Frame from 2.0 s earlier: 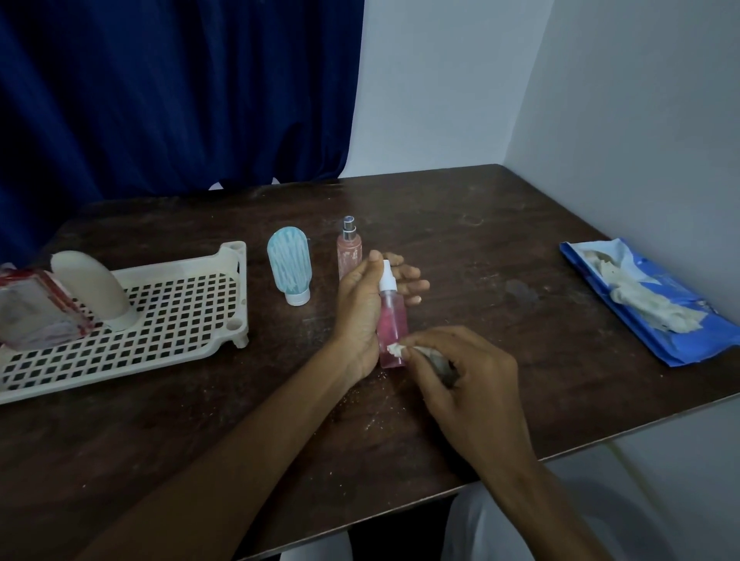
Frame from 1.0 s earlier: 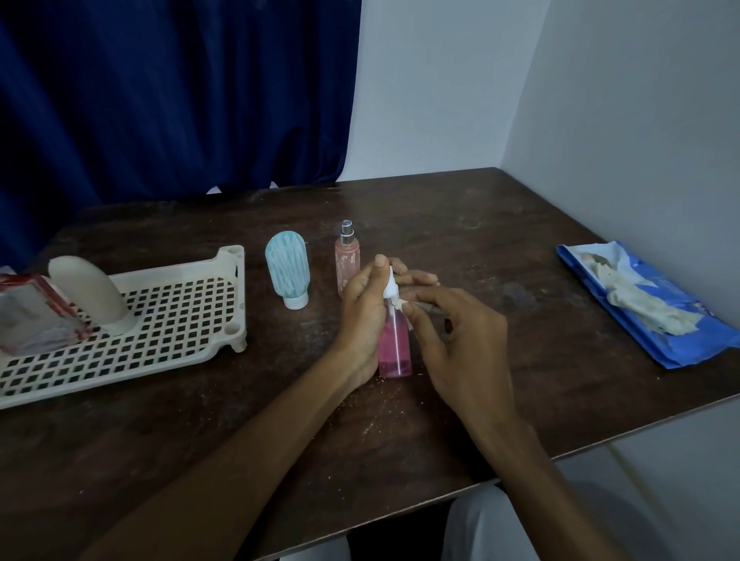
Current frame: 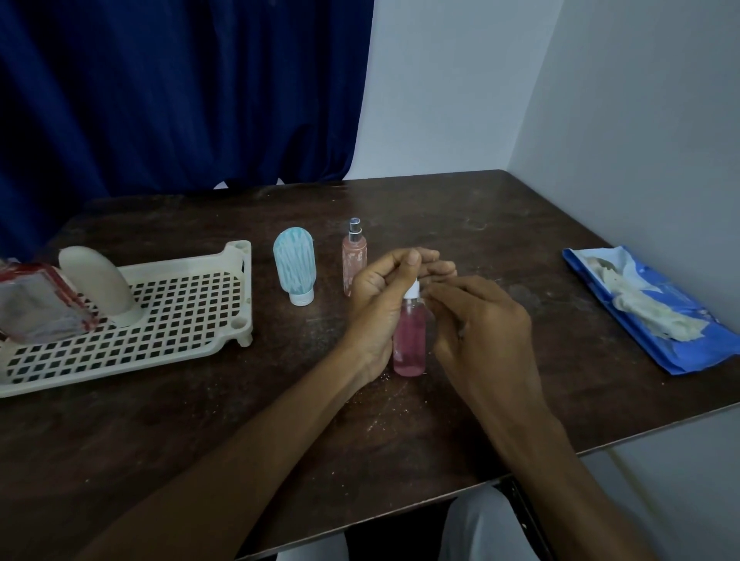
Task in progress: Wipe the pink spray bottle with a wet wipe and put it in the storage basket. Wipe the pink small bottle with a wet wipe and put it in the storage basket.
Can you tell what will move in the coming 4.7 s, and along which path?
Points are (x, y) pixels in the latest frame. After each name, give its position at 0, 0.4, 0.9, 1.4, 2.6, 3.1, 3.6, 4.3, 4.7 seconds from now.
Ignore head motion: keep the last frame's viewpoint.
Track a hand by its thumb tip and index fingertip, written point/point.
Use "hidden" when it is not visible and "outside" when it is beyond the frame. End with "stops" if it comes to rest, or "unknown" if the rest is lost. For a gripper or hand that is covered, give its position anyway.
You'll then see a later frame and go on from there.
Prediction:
pink spray bottle with white nozzle: (410, 325) (415, 324) (421, 324) (419, 323) (424, 336) (423, 327) (212, 259) (183, 269) (171, 272)
crumpled white wet wipe: (425, 301) (417, 302) (418, 302) (433, 309) (460, 341) (458, 345) (460, 349) (448, 348) (442, 347)
left hand: (415, 255)/(434, 258) (425, 258)/(436, 253) (425, 265)/(437, 245) (424, 263)/(446, 258) (437, 326)/(445, 275) (436, 353)/(420, 312) (227, 280)/(187, 251) (191, 293)/(163, 276) (182, 296)/(141, 277)
right hand: (438, 306)/(426, 287) (436, 306)/(423, 292) (439, 311)/(430, 292) (446, 303)/(442, 291) (466, 325)/(460, 320) (463, 338)/(459, 325) (459, 340)/(456, 330) (449, 337)/(447, 326) (442, 336)/(440, 326)

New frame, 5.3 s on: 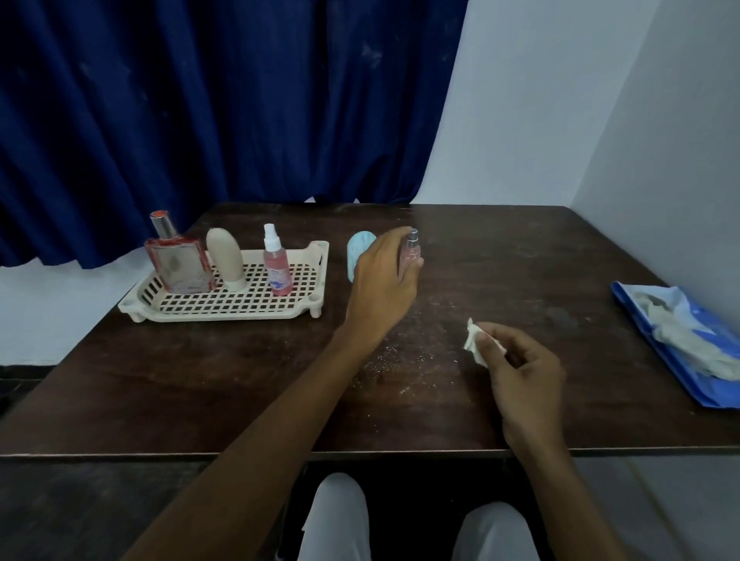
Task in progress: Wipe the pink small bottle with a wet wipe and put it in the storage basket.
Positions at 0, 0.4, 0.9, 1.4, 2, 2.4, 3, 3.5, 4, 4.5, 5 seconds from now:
small pink bottle with silver top: (409, 256) (419, 246) (444, 292) (450, 323) (453, 325) (456, 328) (456, 328) (456, 326) (454, 324) stops
crumpled white wet wipe: (478, 342) (478, 340) (496, 329) (482, 328) (455, 326) (452, 330) (452, 317) (448, 331) (443, 342) (441, 343) (461, 341)
left hand: (416, 255)/(408, 225) (425, 237)/(420, 227) (447, 245)/(457, 254) (464, 276)/(469, 282) (465, 278)/(467, 284) (467, 282)/(469, 286) (469, 278)/(469, 284) (465, 277)/(463, 283) (461, 275)/(463, 283) (459, 277)/(463, 284) (449, 274)/(467, 279)
right hand: (480, 334)/(477, 324) (482, 333)/(479, 322) (504, 321)/(501, 313) (487, 323)/(484, 311) (471, 336)/(465, 320) (468, 339)/(463, 324) (470, 328)/(464, 319) (464, 334)/(457, 331) (463, 350)/(453, 332) (457, 349)/(449, 334) (464, 337)/(461, 323)

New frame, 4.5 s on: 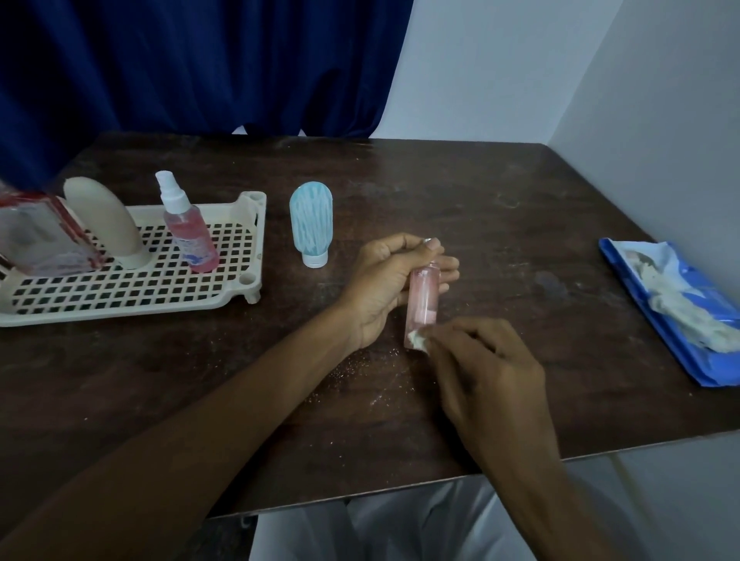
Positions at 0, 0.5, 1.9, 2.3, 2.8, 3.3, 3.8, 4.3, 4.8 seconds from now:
crumpled white wet wipe: (417, 340) (444, 338) (434, 312) (429, 304) (440, 283) (437, 265) (432, 263) (417, 314) (437, 303)
left hand: (438, 248)/(442, 255) (425, 243)/(448, 249) (426, 238)/(450, 246) (427, 237)/(449, 246) (429, 239)/(450, 244) (432, 239)/(453, 243) (430, 238)/(452, 243) stops
right hand: (438, 346)/(428, 328) (448, 331)/(445, 315) (442, 312)/(439, 301) (442, 308)/(437, 301) (452, 291)/(447, 282) (448, 271)/(445, 259) (443, 269)/(439, 258) (430, 321)/(427, 305) (445, 305)/(440, 291)

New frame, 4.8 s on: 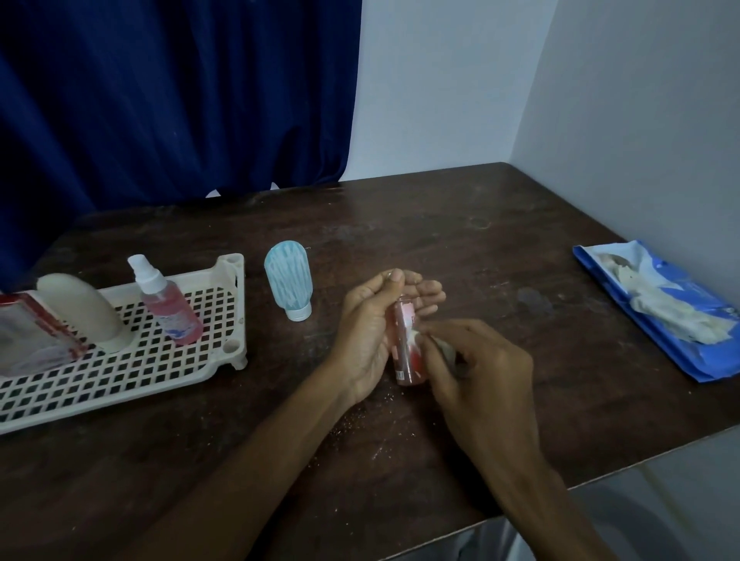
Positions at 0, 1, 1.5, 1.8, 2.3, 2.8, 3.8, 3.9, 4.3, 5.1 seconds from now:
crumpled white wet wipe: (421, 341) (424, 346) (411, 349) (400, 355) (397, 373) (418, 377) (422, 331) (409, 318) (407, 310) (407, 334)
right hand: (429, 342)/(421, 329) (438, 352)/(429, 337) (429, 355)/(421, 347) (415, 362)/(411, 350) (413, 381)/(406, 366) (424, 380)/(417, 363) (428, 333)/(421, 323) (416, 317)/(408, 307) (421, 310)/(415, 304) (412, 332)/(406, 325)

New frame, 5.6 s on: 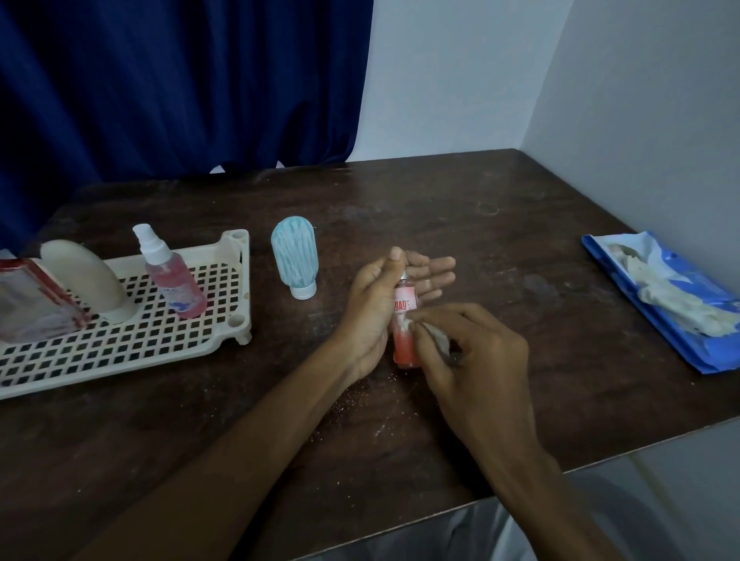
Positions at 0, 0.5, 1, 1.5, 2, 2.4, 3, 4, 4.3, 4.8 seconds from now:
crumpled white wet wipe: (415, 325) (423, 348) (414, 351) (427, 346) (418, 341) (412, 327) (424, 328) (408, 298) (423, 298) (423, 300)
left hand: (401, 244)/(430, 264) (401, 243)/(430, 263) (415, 254)/(437, 279) (404, 254)/(428, 262) (395, 255)/(422, 262) (399, 257)/(426, 264) (404, 257)/(431, 264) (407, 252)/(431, 262) stops
right hand: (424, 325)/(419, 319) (430, 347)/(423, 331) (418, 356)/(415, 339) (427, 348)/(422, 332) (427, 344)/(420, 329) (429, 337)/(419, 324) (442, 335)/(428, 321) (425, 292)/(411, 298) (438, 302)/(428, 300) (441, 301)/(434, 306)

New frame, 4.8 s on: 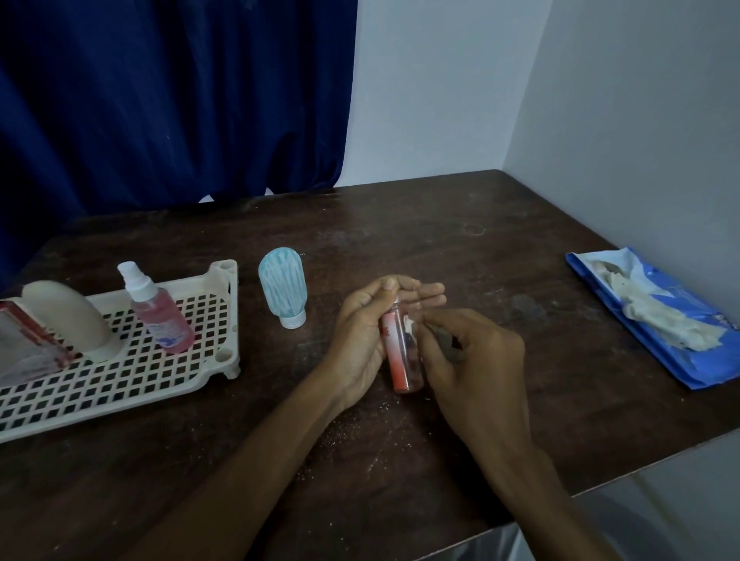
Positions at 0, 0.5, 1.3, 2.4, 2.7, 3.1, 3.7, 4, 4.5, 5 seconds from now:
crumpled white wet wipe: (412, 326) (384, 352) (413, 332) (398, 362) (395, 364) (394, 362) (413, 361) (398, 327) (392, 323) (411, 310)
right hand: (429, 327)/(422, 332) (399, 351)/(389, 339) (428, 330)/(423, 336) (411, 366)/(407, 356) (408, 371)/(404, 355) (409, 366)/(402, 359) (422, 360)/(413, 347) (412, 329)/(404, 315) (407, 315)/(398, 312) (423, 313)/(418, 303)

